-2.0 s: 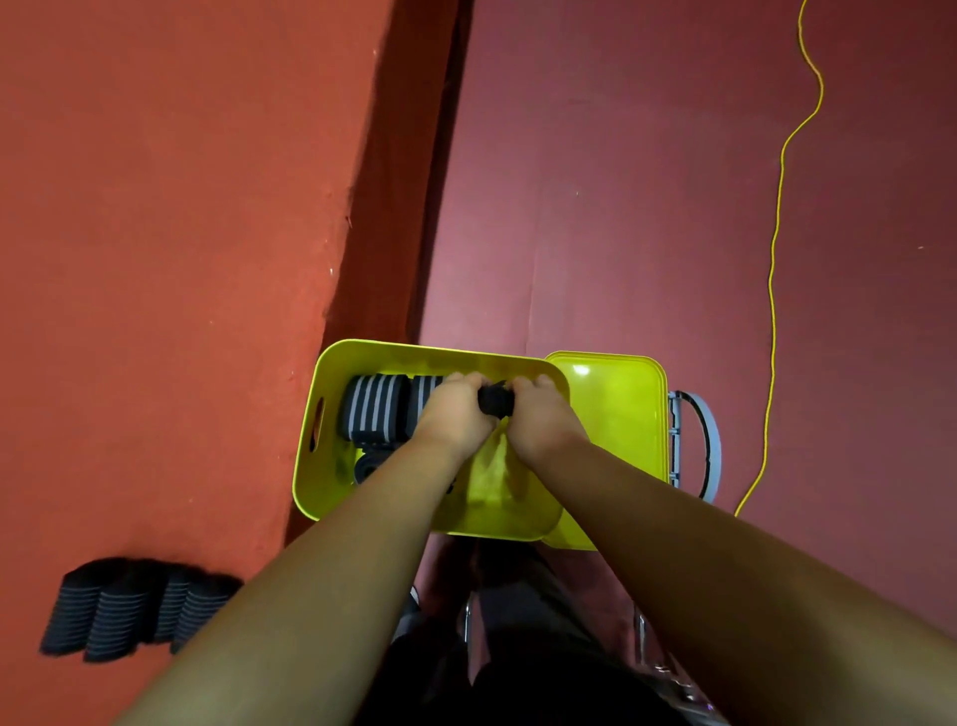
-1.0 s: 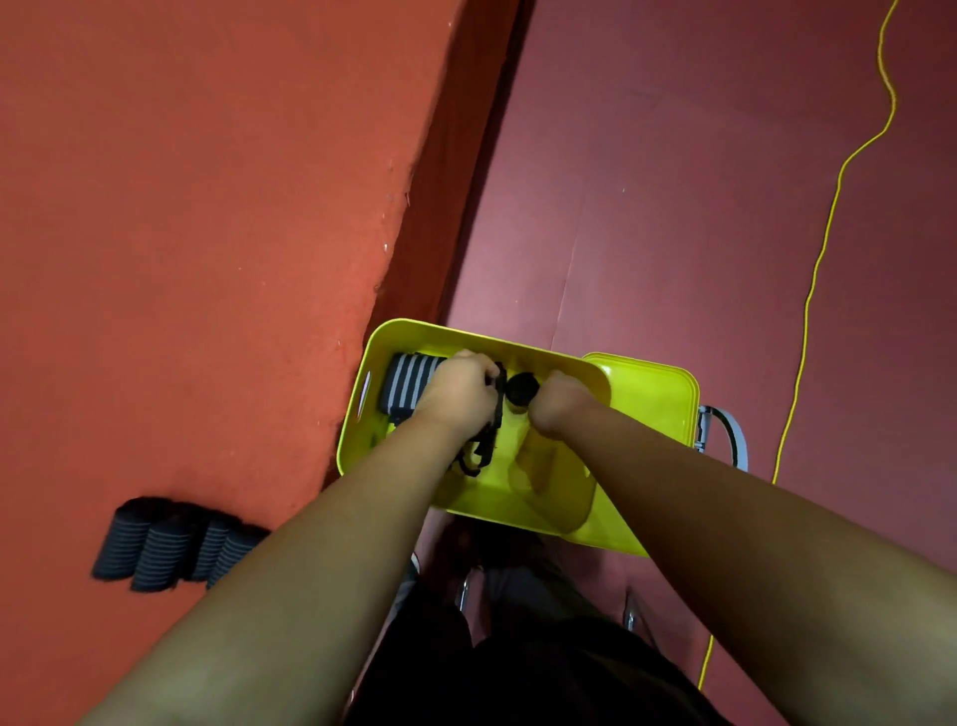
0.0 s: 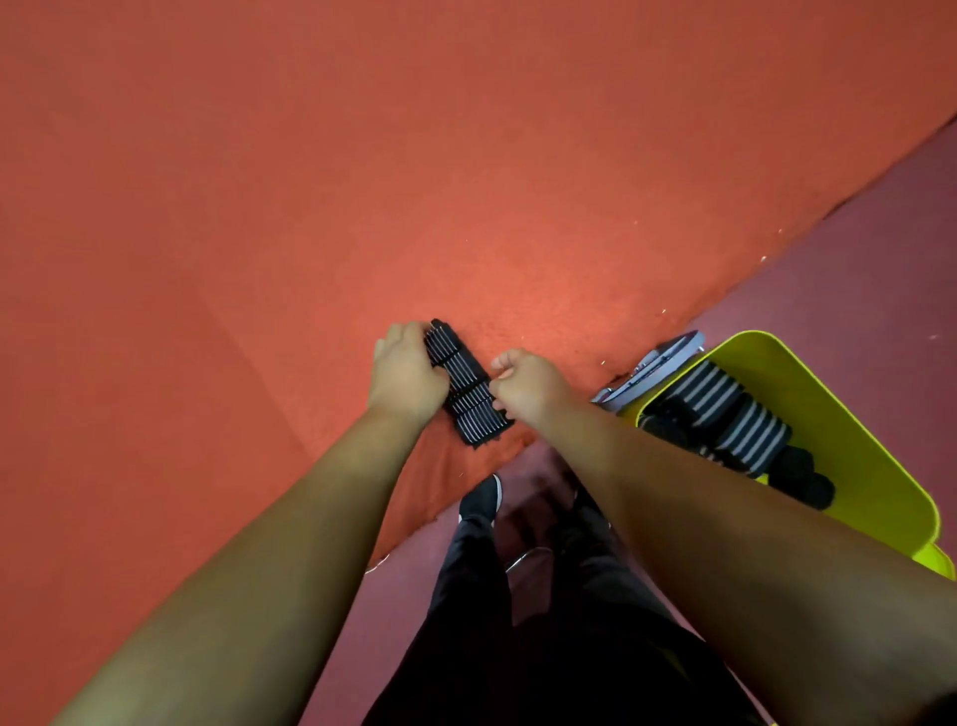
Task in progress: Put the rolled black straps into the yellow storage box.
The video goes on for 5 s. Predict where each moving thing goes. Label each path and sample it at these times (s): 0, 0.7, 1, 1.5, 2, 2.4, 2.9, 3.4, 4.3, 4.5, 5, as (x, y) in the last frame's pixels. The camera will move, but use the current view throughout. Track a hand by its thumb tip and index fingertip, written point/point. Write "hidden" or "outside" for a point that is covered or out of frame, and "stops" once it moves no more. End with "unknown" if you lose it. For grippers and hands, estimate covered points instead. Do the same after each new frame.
rolled black strap: (453, 367) (430, 370) (459, 363) (712, 382) (793, 496) (793, 487) (767, 485) stops
rolled black strap: (480, 415) (467, 391) (493, 379) (767, 441) (809, 506) (802, 491) (799, 490) (793, 497) (782, 511) stops
rolled black strap: (462, 392) (462, 392) (462, 392) (462, 392) (462, 392) (462, 392) (462, 392) (462, 392) (464, 386) (468, 388) (487, 414)
rolled black strap: hidden (480, 423) (480, 423) (480, 423) (480, 423) (480, 423) (480, 423) (480, 423) (489, 410) (492, 414) (508, 432)
left hand: (430, 378)/(426, 344) (429, 394)/(421, 364) (462, 393)/(467, 348) (718, 415)/(729, 393) (795, 506)/(813, 492) (778, 486)/(804, 482) (759, 476)/(776, 473) (667, 399)/(685, 400) (460, 420)/(462, 384) (464, 418)/(465, 386) (482, 436)/(471, 409)
right hand: (497, 390)/(489, 377) (444, 398)/(456, 363) (480, 399)/(490, 374) (761, 453)/(778, 441) (827, 526)/(833, 503) (807, 508)/(814, 492) (807, 512)/(817, 493) (708, 392)/(700, 407) (488, 433)/(499, 403) (496, 441)/(503, 415) (503, 462)/(515, 435)

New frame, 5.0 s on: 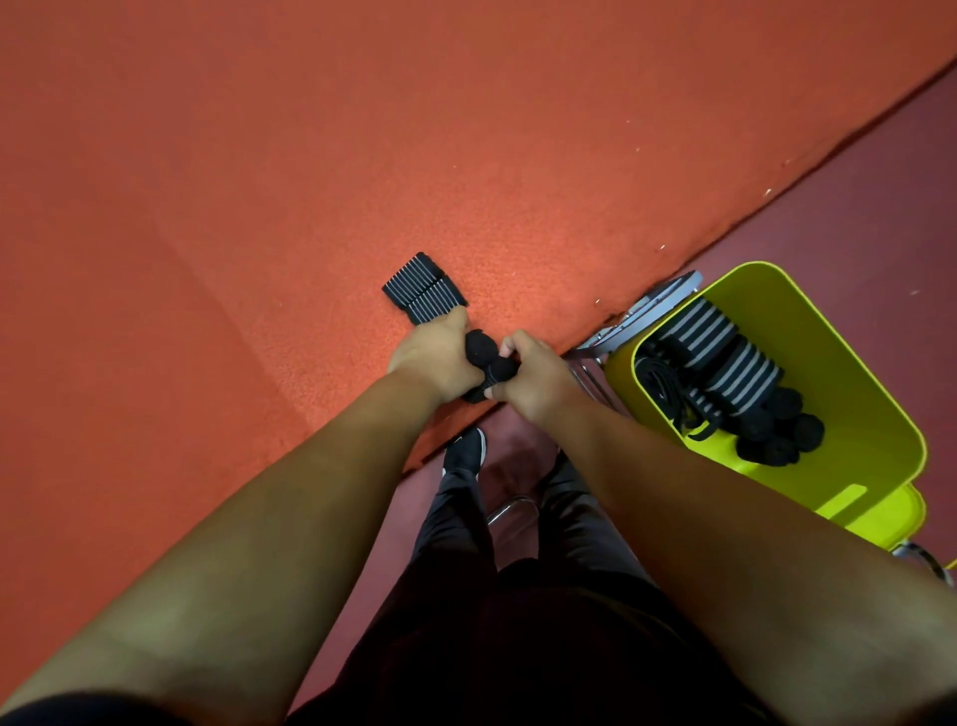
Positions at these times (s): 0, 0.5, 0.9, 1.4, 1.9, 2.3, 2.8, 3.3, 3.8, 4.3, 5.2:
rolled black strap: (478, 350) (638, 280) (778, 397) (747, 446) (740, 447) (726, 444) stops
rolled black strap: (501, 370) (674, 330) (833, 448) (764, 457) (758, 449) hidden hidden hidden hidden hidden (744, 471)
rolled black strap: (411, 280) (411, 280) (411, 280) (411, 280) (411, 280) (411, 280) (411, 280) (411, 280) (419, 271) (421, 310) (746, 340)
rolled black strap: (435, 304) (435, 304) (435, 304) (435, 304) (435, 304) (435, 304) (435, 304) (435, 304) (439, 300) (442, 335) (808, 385)
left hand: (474, 373)/(462, 344) (659, 317)/(647, 283) (780, 425)/(793, 406) (741, 447)/(757, 439) (715, 439)/(736, 435) (721, 425)/(728, 421) (562, 355)/(577, 360) (392, 353)/(406, 352) (399, 294)/(397, 261) (423, 337)/(423, 307) (737, 366)/(747, 353)
right hand: (495, 401)/(508, 372) (660, 336)/(706, 324) (817, 466)/(835, 447) (770, 463)/(766, 446) (767, 462)/(763, 448) (787, 453)/(802, 471) (637, 340)/(633, 355) (468, 335)/(463, 346) (442, 298)/(466, 286) (444, 340)/(444, 296) (773, 394)/(816, 384)

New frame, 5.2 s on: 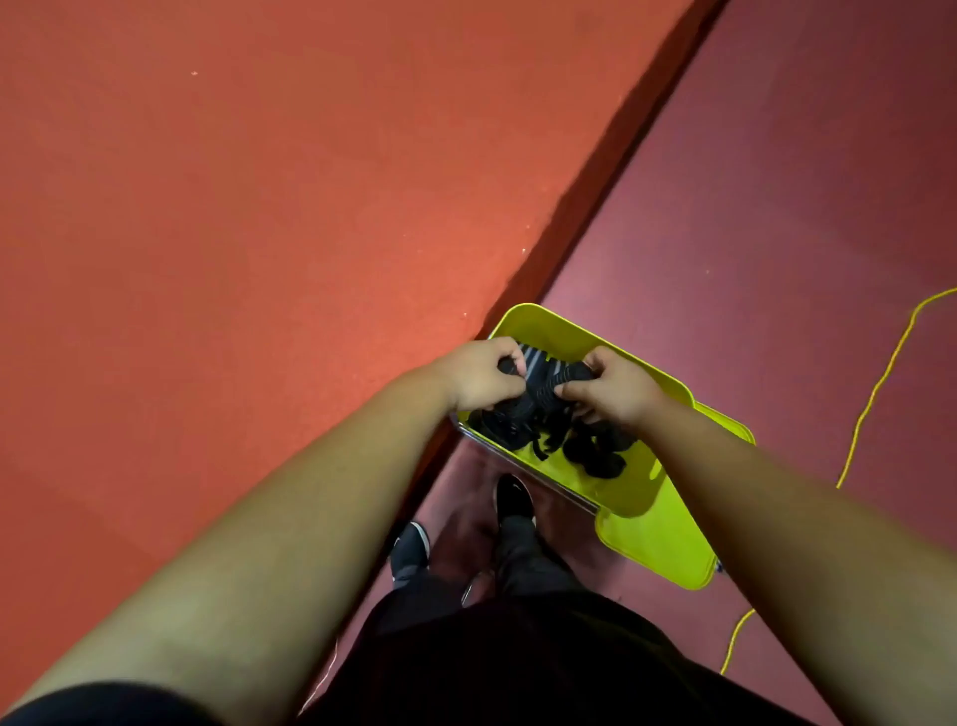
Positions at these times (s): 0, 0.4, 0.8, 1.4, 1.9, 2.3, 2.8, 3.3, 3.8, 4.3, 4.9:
rolled black strap: (510, 368) (579, 453) (575, 466) (573, 462) (573, 462) (573, 462) (573, 462) (573, 462) (573, 462) hidden hidden
rolled black strap: (570, 383) (606, 473) (590, 472) (599, 479) (599, 479) (599, 479) (599, 479) (599, 479) (599, 479) hidden hidden
yellow box lid: (673, 501) (673, 501) (673, 501) (673, 501) (673, 501) (667, 485) (658, 486) (694, 466) (633, 362) (569, 412) (566, 416)
left hand: (516, 389)/(519, 376) (570, 461)/(575, 447) (556, 453)/(559, 452) (614, 406)/(612, 417) (735, 463)/(741, 475) (715, 479)/(704, 488) (714, 479)/(727, 493) (737, 399)/(725, 410) (579, 324)/(575, 329) (469, 392)/(469, 384) (459, 402)/(453, 394)
right hand: (559, 398)/(583, 379) (605, 482)/(617, 459) (592, 476)/(595, 465) (647, 405)/(642, 413) (740, 488)/(743, 488) (725, 503)/(734, 506) (715, 497)/(711, 506) (752, 453)/(744, 455) (615, 396)/(628, 372) (584, 365)/(604, 336) (581, 356)/(590, 329)

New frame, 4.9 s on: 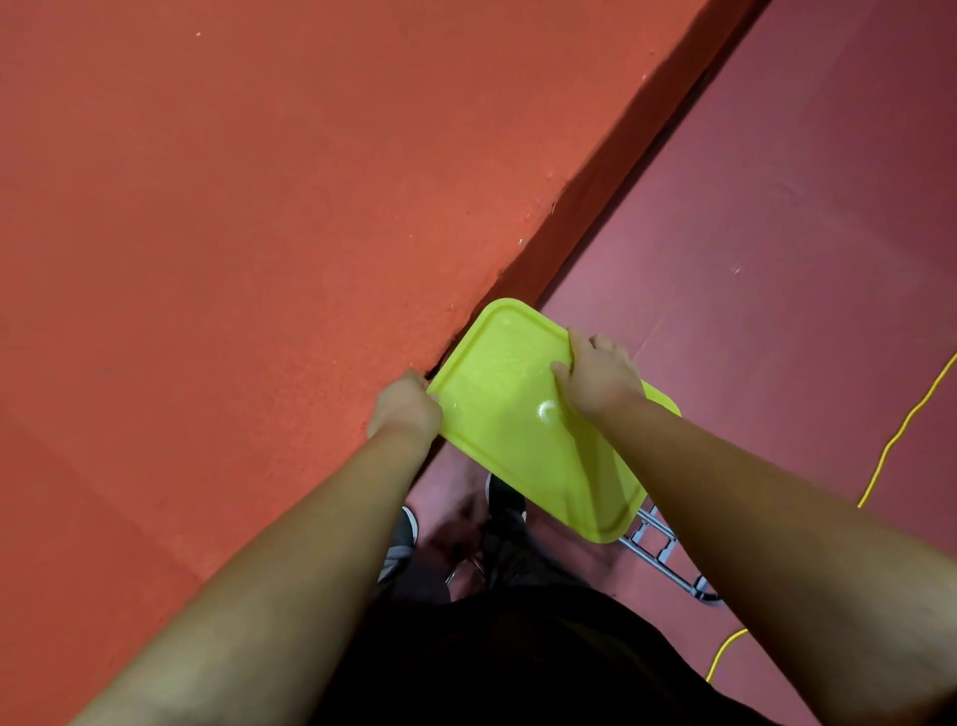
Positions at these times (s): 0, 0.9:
left hand: (426, 399)/(422, 390) (594, 516)/(623, 402)
right hand: (560, 360)/(574, 331) (666, 417)/(670, 421)

